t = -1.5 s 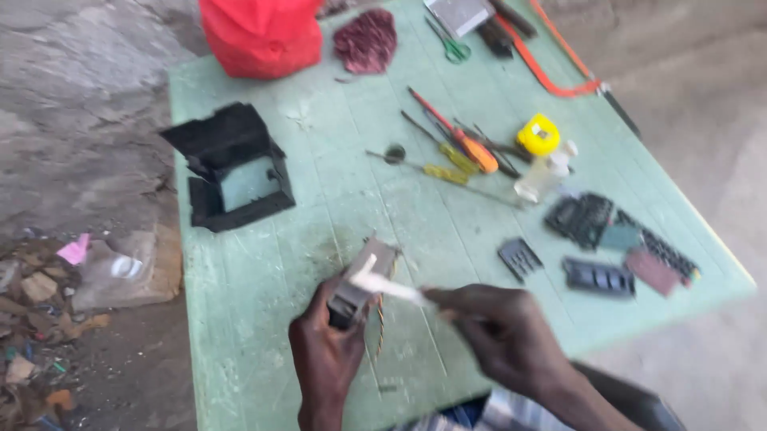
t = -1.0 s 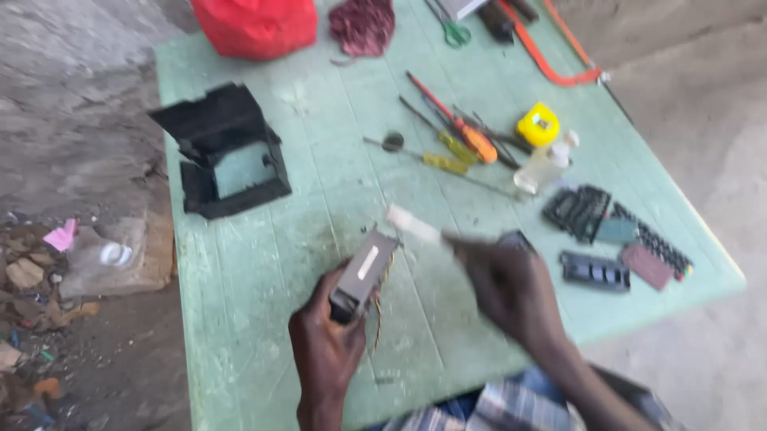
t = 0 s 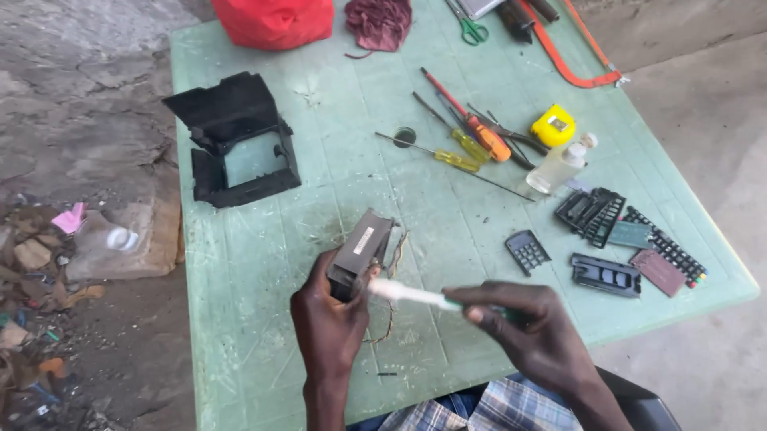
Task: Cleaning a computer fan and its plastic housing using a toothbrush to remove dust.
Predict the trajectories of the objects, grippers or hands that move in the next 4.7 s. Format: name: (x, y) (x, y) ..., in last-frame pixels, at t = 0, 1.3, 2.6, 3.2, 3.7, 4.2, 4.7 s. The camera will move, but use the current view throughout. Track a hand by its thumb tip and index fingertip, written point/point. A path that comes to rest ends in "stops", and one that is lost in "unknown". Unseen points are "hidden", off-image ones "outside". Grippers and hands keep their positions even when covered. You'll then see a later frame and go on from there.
black computer fan: (361, 256) (355, 270) (378, 262) (390, 265) (383, 264) (380, 263) (380, 270)
white and green toothbrush: (441, 300) (428, 288) (378, 321) (378, 303) (375, 314) (370, 272) (427, 264)
left hand: (380, 276)/(356, 256) (360, 265)/(336, 246) (342, 278)/(333, 245) (349, 279)/(345, 248) (339, 276)/(338, 247) (340, 280)/(337, 250) (351, 291)/(341, 248)
right hand: (462, 317)/(445, 298) (454, 306)/(437, 288) (401, 362)/(387, 315) (401, 346)/(378, 293) (400, 359)/(381, 308) (405, 322)/(383, 272) (451, 286)/(435, 267)

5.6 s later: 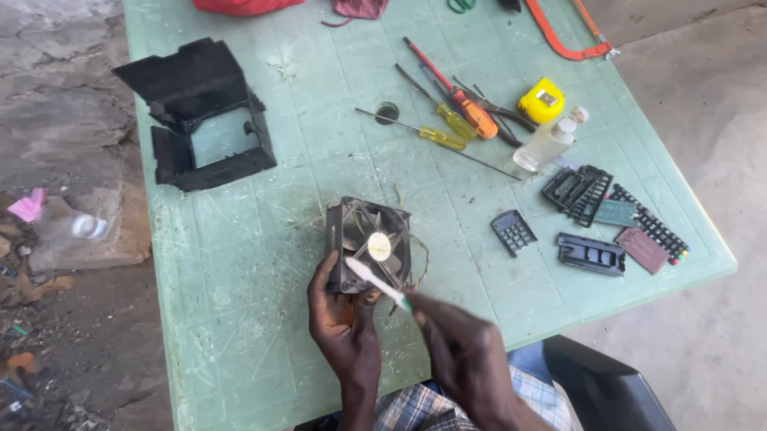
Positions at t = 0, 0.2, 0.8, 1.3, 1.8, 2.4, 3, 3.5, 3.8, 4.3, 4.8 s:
black computer fan: (369, 245) (373, 247) (373, 247) (373, 244) (371, 247) (377, 267) (381, 262) (384, 261) (373, 267) stops
white and green toothbrush: (398, 297) (408, 293) (424, 280) (419, 284) (427, 261) (462, 262) (470, 258) (482, 251) (458, 258) (422, 249) (464, 253)
left hand: (374, 287)/(336, 257) (381, 287)/(341, 258) (384, 286)/(345, 256) (380, 286)/(344, 254) (372, 285)/(336, 255) (342, 282)/(318, 259) (357, 253)/(331, 215) (416, 291)/(353, 228) (398, 318)/(356, 221) (407, 317)/(350, 225) (404, 313)/(347, 226)
right hand: (422, 313)/(412, 290) (433, 306)/(420, 286) (441, 304)/(428, 286) (437, 305)/(424, 288) (437, 286)/(427, 272) (474, 280)/(465, 256) (484, 278)/(476, 259) (497, 271)/(488, 252) (470, 277)/(463, 252) (435, 258)/(424, 248) (477, 271)/(467, 252)

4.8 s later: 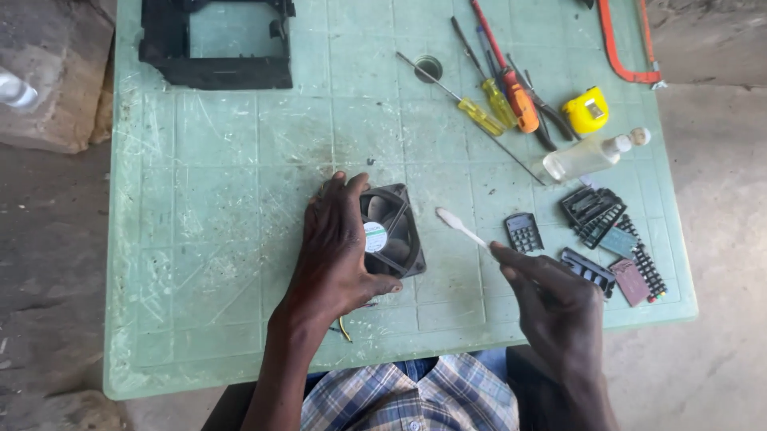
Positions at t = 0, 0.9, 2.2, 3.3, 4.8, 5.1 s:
white and green toothbrush: (488, 247) (462, 240) (443, 220) (456, 254) (460, 280) (469, 314)
left hand: (399, 290)/(366, 182) (398, 292)/(368, 180) (397, 289)/(381, 186) stops
right hand: (496, 268)/(491, 246) (476, 258)/(468, 237) (457, 251)/(450, 230) (473, 285)/(464, 262) (479, 288)/(467, 270) (492, 322)/(472, 305)

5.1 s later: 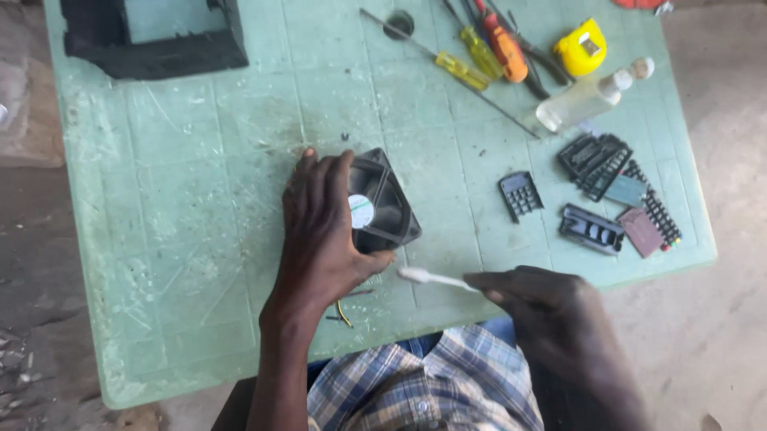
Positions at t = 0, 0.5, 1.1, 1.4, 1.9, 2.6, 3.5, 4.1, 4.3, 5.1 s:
white and green toothbrush: (465, 285) (510, 267) (507, 227) (437, 221) (437, 195) (424, 178) (392, 198) (401, 176) stops
left hand: (391, 255)/(350, 156) (390, 258)/(347, 158) (390, 256)/(350, 157) (393, 256)/(349, 154) (395, 258)/(331, 146) stops
right hand: (489, 290)/(468, 275) (531, 292)/(516, 263) (530, 245)/(514, 222) (458, 234)/(444, 215) (460, 214)/(447, 195) (443, 187)/(422, 172) (419, 198)/(407, 183) (418, 198)/(404, 183) (422, 200)/(408, 185) (425, 197)/(410, 180)

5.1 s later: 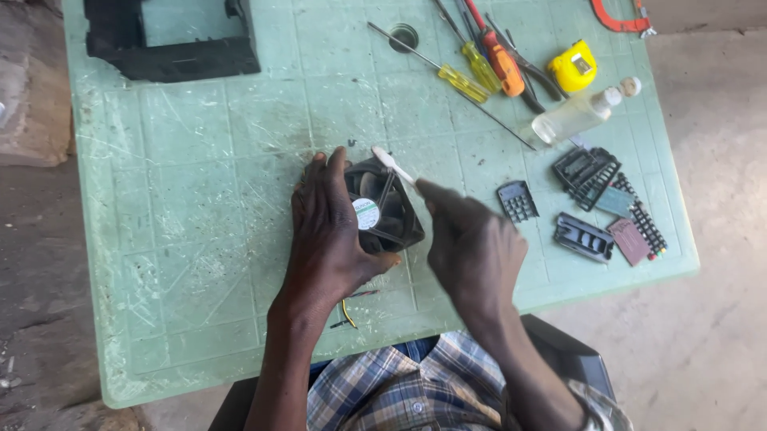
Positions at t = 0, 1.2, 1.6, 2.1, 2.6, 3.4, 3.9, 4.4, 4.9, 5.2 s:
white and green toothbrush: (416, 184) (407, 223) (440, 200) (432, 174) (429, 171) (443, 182) (425, 177) (452, 177) (448, 195) (552, 282)
right hand: (434, 205)/(420, 189) (433, 228)/(417, 212) (460, 217)/(449, 201) (466, 188)/(433, 173) (460, 176)/(432, 170) (469, 189)/(442, 179) (456, 186)/(427, 173) (470, 190)/(454, 176) (468, 217)/(455, 199) (574, 292)/(549, 274)

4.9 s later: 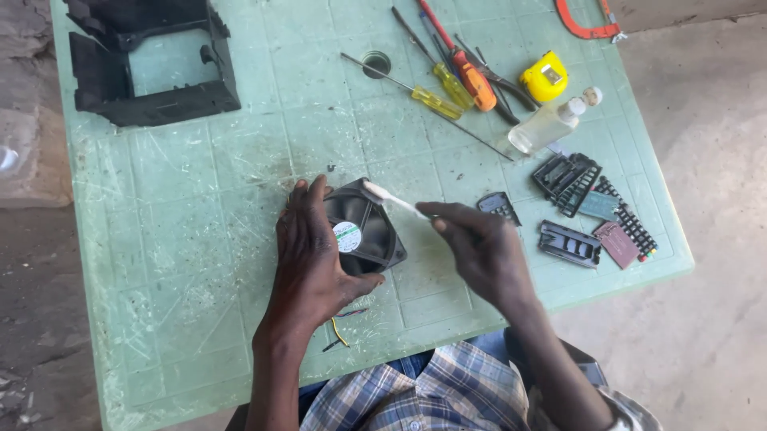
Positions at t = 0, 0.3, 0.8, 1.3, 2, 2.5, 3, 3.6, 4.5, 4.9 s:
black computer fan: (351, 233) (350, 237) (352, 232) (355, 241) (340, 232) (348, 226) (340, 217) (311, 201) (321, 263) (324, 242)
white and green toothbrush: (418, 212) (527, 290) (506, 263) (455, 272) (530, 297) (485, 273) (454, 260) (508, 241) (460, 237) (428, 262)
left hand: (381, 282)/(323, 181) (380, 283)/(327, 183) (394, 282)/(357, 172) (392, 294)/(317, 175) (380, 258)/(287, 163) (396, 284)/(289, 168) (386, 292)/(274, 181) (276, 263)/(254, 196) (292, 293)/(301, 245) (360, 272)/(327, 214)
right hand: (440, 231)/(426, 215) (548, 299)/(525, 282) (527, 277)/(501, 257) (486, 282)/(467, 261) (552, 318)/(520, 294) (515, 300)/(493, 276) (473, 285)/(457, 261) (531, 268)/(508, 249) (484, 260)/(460, 238) (455, 282)/(433, 262)

